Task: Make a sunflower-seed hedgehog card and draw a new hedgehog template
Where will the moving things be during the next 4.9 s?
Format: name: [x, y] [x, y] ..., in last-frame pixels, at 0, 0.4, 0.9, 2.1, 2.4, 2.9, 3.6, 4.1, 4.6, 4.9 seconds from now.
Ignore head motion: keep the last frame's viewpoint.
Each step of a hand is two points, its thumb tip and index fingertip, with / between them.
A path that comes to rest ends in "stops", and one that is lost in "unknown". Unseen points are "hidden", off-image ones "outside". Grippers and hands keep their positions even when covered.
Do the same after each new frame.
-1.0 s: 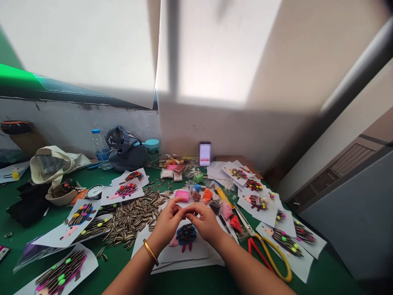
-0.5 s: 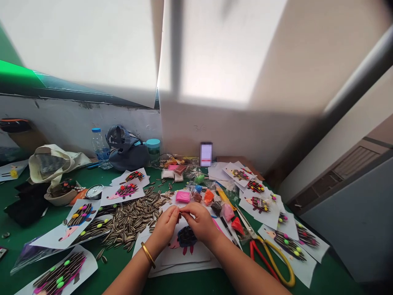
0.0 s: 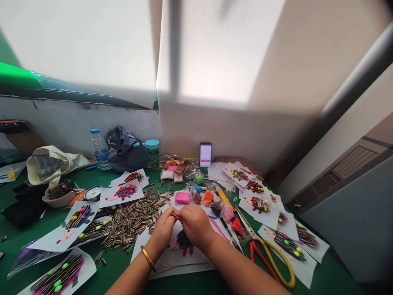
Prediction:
striped sunflower seed: [176, 215] [177, 214] [174, 214] [178, 210] [180, 211] [181, 211] [183, 212] [181, 211] [181, 211] [192, 211]
left hand: [176, 218]/[178, 221] [176, 217]/[176, 221] [173, 217]/[174, 221] [177, 210]/[178, 218] [180, 212]/[181, 217] [179, 212]/[180, 215] [179, 212]/[179, 216] [179, 211]/[178, 216] [180, 211]/[180, 216] [178, 214]/[176, 218]
right hand: [178, 216]/[176, 217] [178, 216]/[177, 218] [177, 215]/[176, 220] [180, 212]/[176, 214] [182, 212]/[180, 218] [184, 212]/[182, 218] [190, 208]/[188, 210] [189, 209]/[182, 205] [184, 212]/[181, 213] [198, 214]/[194, 213]

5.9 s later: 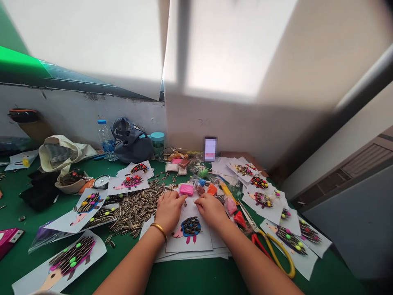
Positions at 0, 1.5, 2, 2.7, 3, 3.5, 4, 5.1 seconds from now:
striped sunflower seed: hidden [190, 204] [200, 212] [199, 225] [197, 226] [200, 224] hidden hidden
left hand: [181, 204]/[188, 198] [186, 205]/[188, 205] [185, 205]/[187, 206] stops
right hand: [198, 204]/[194, 203] [191, 206]/[191, 204] [204, 214]/[202, 213] [202, 227]/[199, 226] [203, 227]/[199, 226] [203, 227]/[198, 227] [206, 230]/[204, 230] [208, 227]/[203, 227]

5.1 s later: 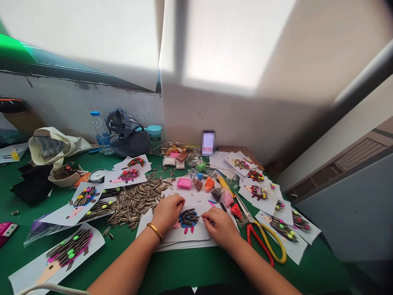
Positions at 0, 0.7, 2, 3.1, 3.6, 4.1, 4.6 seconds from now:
sunflower seed shell half: hidden [191, 202] [192, 210] [193, 211] hidden hidden hidden
left hand: [182, 203]/[185, 202] [187, 204]/[190, 199] [181, 209]/[190, 210] [181, 210]/[193, 209] [162, 194]/[162, 196] [166, 197]/[165, 200] [169, 201]/[169, 202]
right hand: [205, 218]/[200, 218] [195, 202]/[193, 203] [199, 210]/[197, 211] [198, 211]/[196, 212] [203, 207]/[197, 203] stops

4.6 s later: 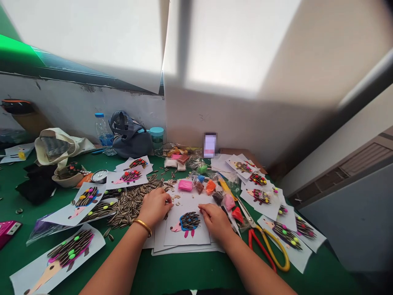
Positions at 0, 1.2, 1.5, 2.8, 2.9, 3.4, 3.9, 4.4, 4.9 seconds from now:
striped sunflower seed: [171, 203] [184, 202] [179, 202] [180, 198] [182, 199] [192, 206] [196, 226] [195, 224] hidden
left hand: [170, 203]/[170, 204] [185, 202]/[181, 211] [181, 204]/[179, 208] [178, 201]/[181, 201] [179, 201]/[183, 201] [190, 209]/[192, 209] [183, 207]/[188, 202] stops
right hand: [204, 211]/[197, 207] [185, 202]/[184, 204] [180, 204]/[181, 206] [190, 198]/[184, 197] [191, 196]/[186, 195] [194, 207]/[192, 208] [202, 227]/[198, 228] [198, 225]/[199, 231] [198, 223]/[196, 221]

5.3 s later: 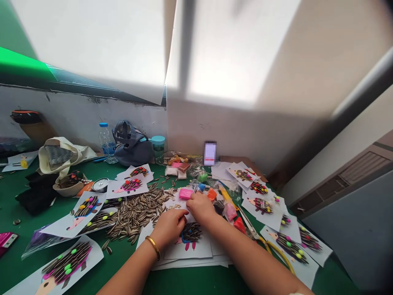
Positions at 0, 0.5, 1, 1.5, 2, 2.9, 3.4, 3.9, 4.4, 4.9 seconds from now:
sunflower seed shell half: hidden hidden [188, 211] [189, 213] [189, 212] [188, 210] [189, 210] [190, 210] [190, 211] [197, 211]
left hand: [183, 219]/[189, 215] [183, 218]/[189, 216] [187, 214]/[187, 216] [188, 213]/[188, 217] [183, 211]/[184, 216] [186, 211]/[187, 213] [188, 212]/[189, 212] [187, 213]/[190, 213] stops
right hand: [189, 205]/[189, 206] [189, 203]/[186, 202] [191, 211]/[188, 210] [193, 213]/[191, 214] [193, 210]/[191, 211] [191, 210]/[189, 212] [192, 209]/[190, 212] [192, 209]/[191, 213] [192, 211]/[191, 213] [200, 212]/[198, 213]

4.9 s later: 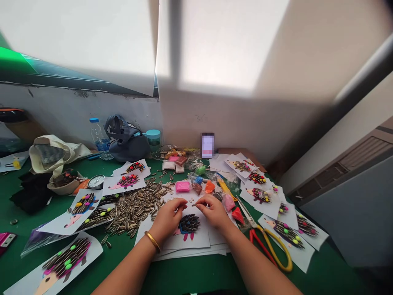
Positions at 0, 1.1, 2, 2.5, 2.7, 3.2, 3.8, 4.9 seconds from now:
sunflower seed shell half: [194, 204] [197, 219] [196, 218] hidden hidden hidden hidden hidden
left hand: [182, 207]/[188, 204] [179, 215]/[190, 210] [179, 215]/[189, 211] [179, 216]/[190, 212] [179, 216]/[191, 213] [180, 216]/[192, 212] [175, 202]/[178, 200] [172, 247]/[174, 218]
right hand: [197, 205]/[196, 205] [201, 220]/[200, 222] [200, 219]/[198, 220] [204, 215]/[199, 215] [205, 219]/[197, 216] [205, 219]/[199, 217] [207, 215]/[202, 214] [205, 221]/[200, 216]

